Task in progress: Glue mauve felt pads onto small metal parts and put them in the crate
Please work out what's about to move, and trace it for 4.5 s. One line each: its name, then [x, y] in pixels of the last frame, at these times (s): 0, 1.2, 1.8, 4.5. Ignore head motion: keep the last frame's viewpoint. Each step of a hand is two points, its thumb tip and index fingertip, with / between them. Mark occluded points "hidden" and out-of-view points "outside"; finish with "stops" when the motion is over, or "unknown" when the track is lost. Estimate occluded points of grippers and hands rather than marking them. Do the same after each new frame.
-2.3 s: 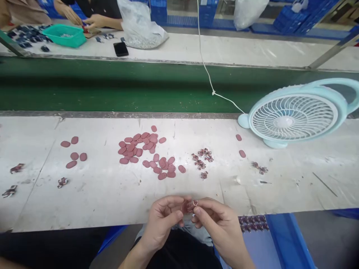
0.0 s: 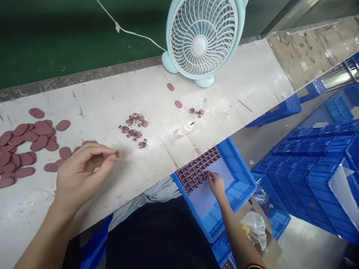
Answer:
mauve oval felt pad: hidden [104, 175] [122, 183] [123, 188]
clear plastic glue bottle: [183, 130] [183, 130] [178, 133] [168, 168]
right hand: [207, 174]/[208, 172] [211, 160]/[209, 161] [180, 123]/[168, 127] [159, 167]/[144, 163]

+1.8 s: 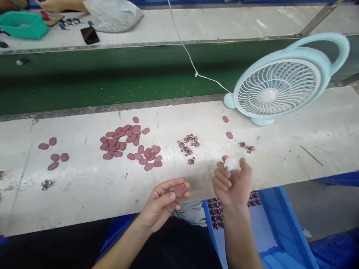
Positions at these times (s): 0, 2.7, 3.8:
mauve oval felt pad: [179, 191] [181, 195] [165, 185]
clear plastic glue bottle: [232, 164] [226, 196] [232, 159]
left hand: [178, 194]/[182, 181] [178, 197]/[179, 187] [162, 187]/[164, 179]
right hand: [240, 158]/[227, 158] [221, 192]/[205, 182] [190, 163]/[191, 159]

